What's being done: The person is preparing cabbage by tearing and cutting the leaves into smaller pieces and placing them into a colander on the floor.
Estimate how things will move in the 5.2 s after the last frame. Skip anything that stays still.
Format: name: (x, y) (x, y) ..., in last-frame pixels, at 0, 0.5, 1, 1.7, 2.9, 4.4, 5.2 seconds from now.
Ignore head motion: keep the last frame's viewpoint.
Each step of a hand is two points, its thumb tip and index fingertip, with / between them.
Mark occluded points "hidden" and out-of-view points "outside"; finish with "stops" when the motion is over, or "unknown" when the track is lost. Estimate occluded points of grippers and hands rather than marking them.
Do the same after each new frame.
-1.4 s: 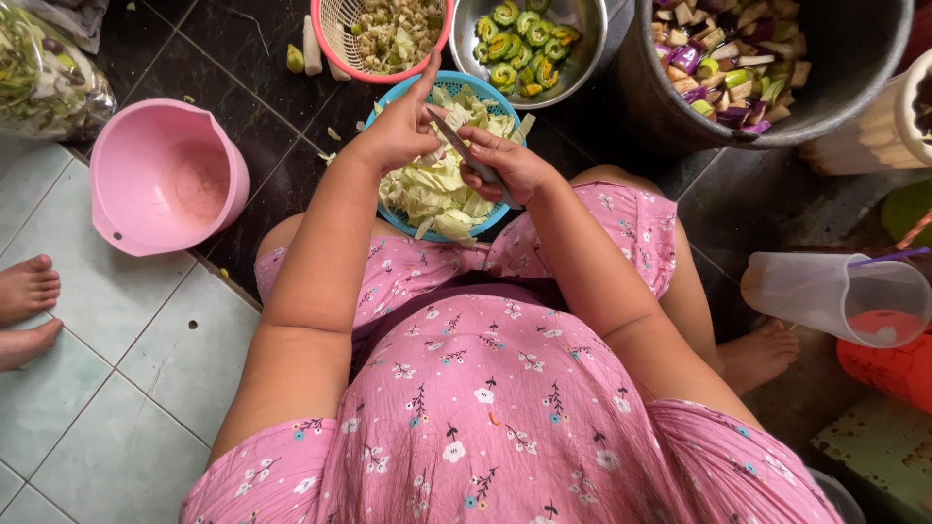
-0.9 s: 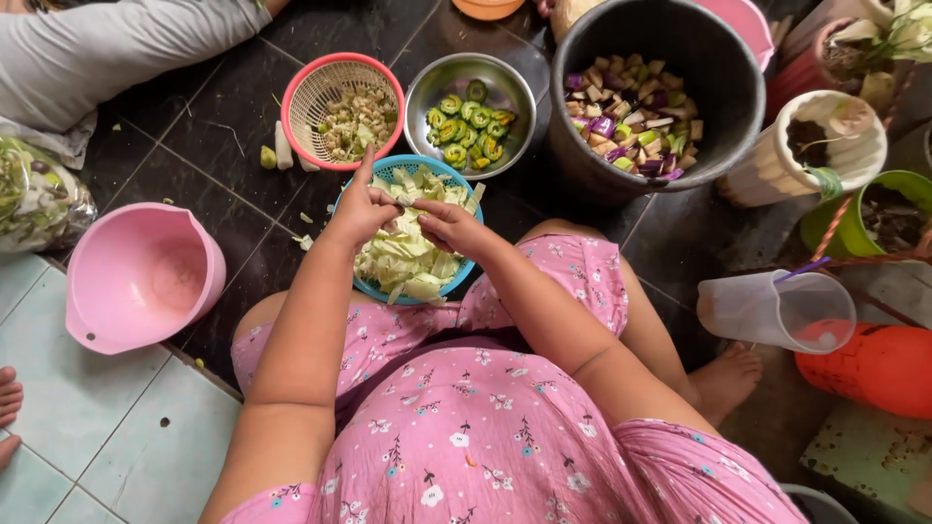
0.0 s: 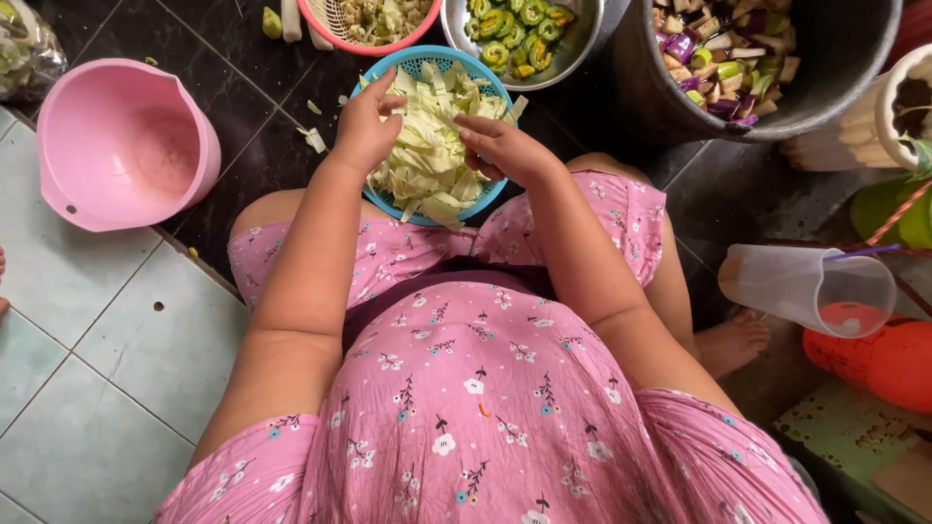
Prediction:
kitchen knife: hidden hidden (469, 129) hidden (527, 77) (523, 86) (521, 86)
left hand: (393, 120)/(388, 69) (414, 135)/(421, 128) (409, 86)/(404, 80) (347, 125)/(336, 120) (403, 79)/(414, 71) (408, 135)/(410, 127) (399, 145)/(391, 147)
right hand: (465, 132)/(455, 118) (479, 118)/(471, 107) (472, 119)/(448, 97) (509, 128)/(532, 74) (511, 95)/(530, 61) (511, 90)/(520, 64) (510, 91)/(516, 66)

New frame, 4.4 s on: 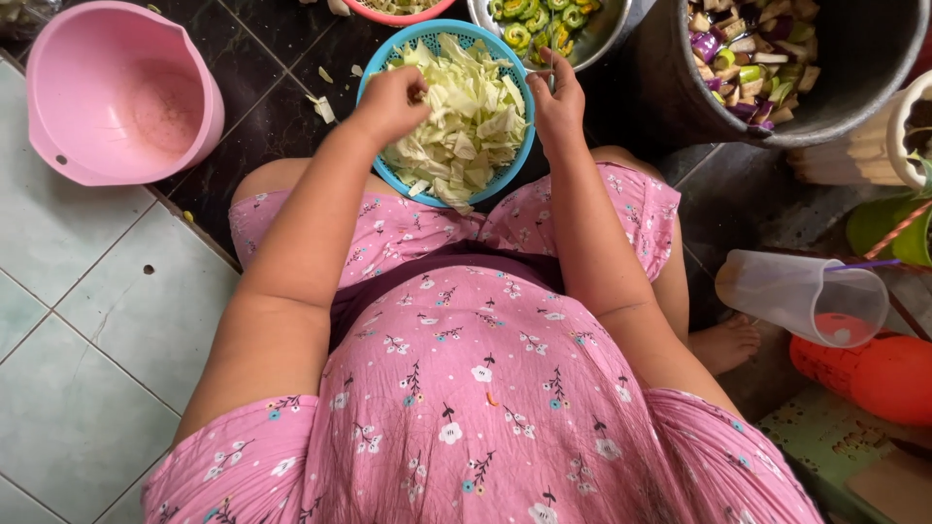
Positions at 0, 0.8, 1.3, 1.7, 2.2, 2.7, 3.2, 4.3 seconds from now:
kitchen knife: (545, 70) (543, 70) (543, 73) (543, 73) (527, 87) (509, 102) (534, 88) (544, 55)
cabbage leaf piece: hidden hidden hidden hidden (406, 46) (437, 96) (420, 91) hidden
left hand: (423, 110)/(426, 101) (411, 120)/(403, 122) (424, 96)/(429, 83) (465, 135)/(455, 130) (424, 67)/(414, 75) (459, 103)/(457, 93) (435, 92)/(436, 90) (375, 97)/(371, 87)
right hand: (532, 73)/(543, 48) (531, 74)/(539, 49) (531, 74)/(540, 49) (530, 76)/(538, 52) (520, 74)/(511, 57) (493, 87)/(500, 61) (506, 90)/(530, 48) (549, 87)/(571, 41)

